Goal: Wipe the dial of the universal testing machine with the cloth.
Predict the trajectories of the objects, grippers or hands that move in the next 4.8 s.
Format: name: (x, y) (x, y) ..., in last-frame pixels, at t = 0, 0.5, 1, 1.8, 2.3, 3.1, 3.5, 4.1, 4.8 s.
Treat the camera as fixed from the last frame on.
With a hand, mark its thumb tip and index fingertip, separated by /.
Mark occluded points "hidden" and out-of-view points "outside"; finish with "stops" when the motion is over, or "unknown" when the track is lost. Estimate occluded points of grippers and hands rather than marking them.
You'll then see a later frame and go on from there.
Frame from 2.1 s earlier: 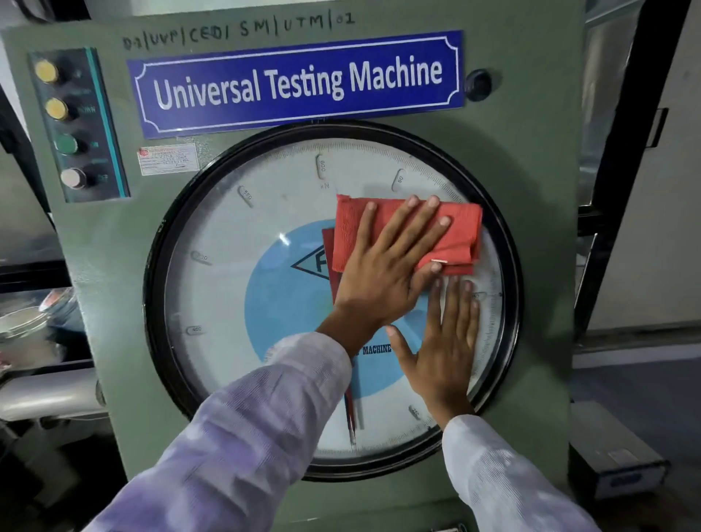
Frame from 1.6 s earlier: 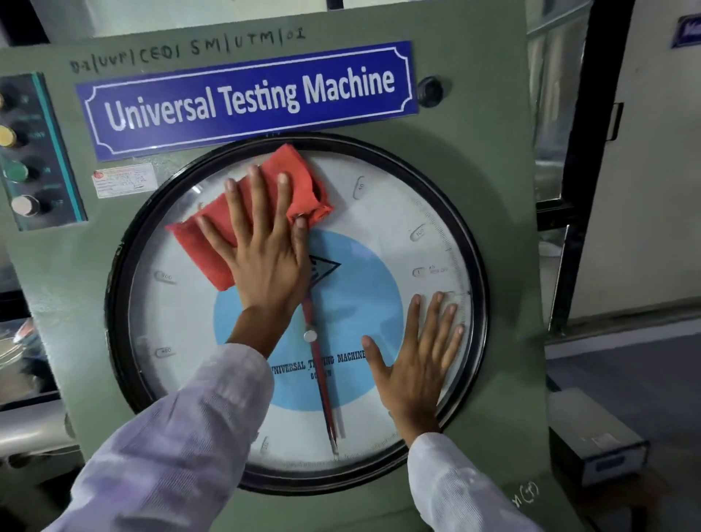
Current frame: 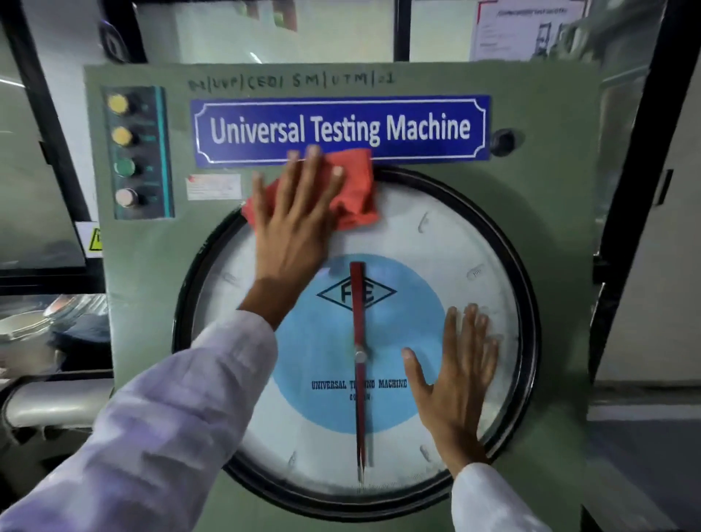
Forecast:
red folded cloth: (312, 194) (232, 211) (490, 239) (267, 197) (491, 242) (216, 235) (244, 240) (236, 232) (459, 240)
left hand: (330, 207)/(333, 170) (253, 197)/(239, 186) (519, 260)/(507, 247) (284, 184)/(277, 186) (510, 252)/(511, 240) (228, 251)/(213, 223) (291, 260)/(286, 225) (272, 271)/(259, 227) (443, 277)/(465, 243)
right hand: (411, 346)/(458, 311) (392, 325)/(435, 281) (405, 337)/(435, 304) (391, 325)/(436, 281) (401, 334)/(435, 300) (412, 339)/(460, 303) (418, 350)/(465, 319) stops

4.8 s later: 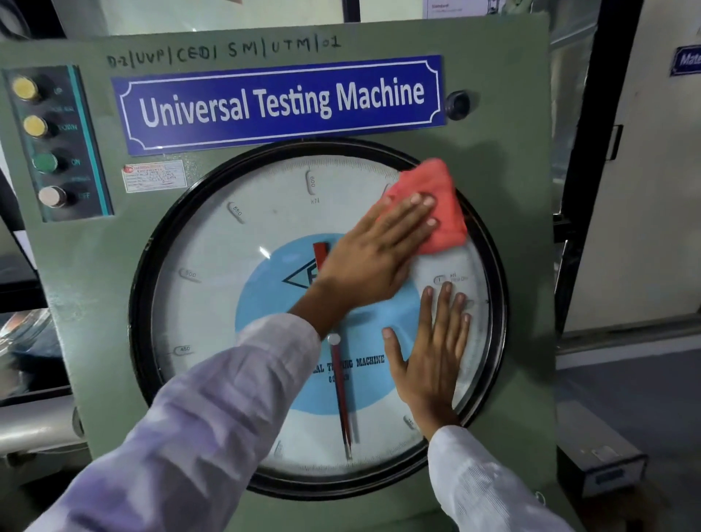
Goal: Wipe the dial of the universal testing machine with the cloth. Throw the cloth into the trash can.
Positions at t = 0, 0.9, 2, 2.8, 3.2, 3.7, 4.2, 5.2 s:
red folded cloth: (422, 211) (415, 202) outside hidden hidden hidden hidden outside
left hand: (409, 250)/(428, 213) (408, 249)/(418, 204) outside unknown
right hand: (391, 324)/(435, 289) (393, 325)/(437, 291) (7, 470)/(68, 343) unknown

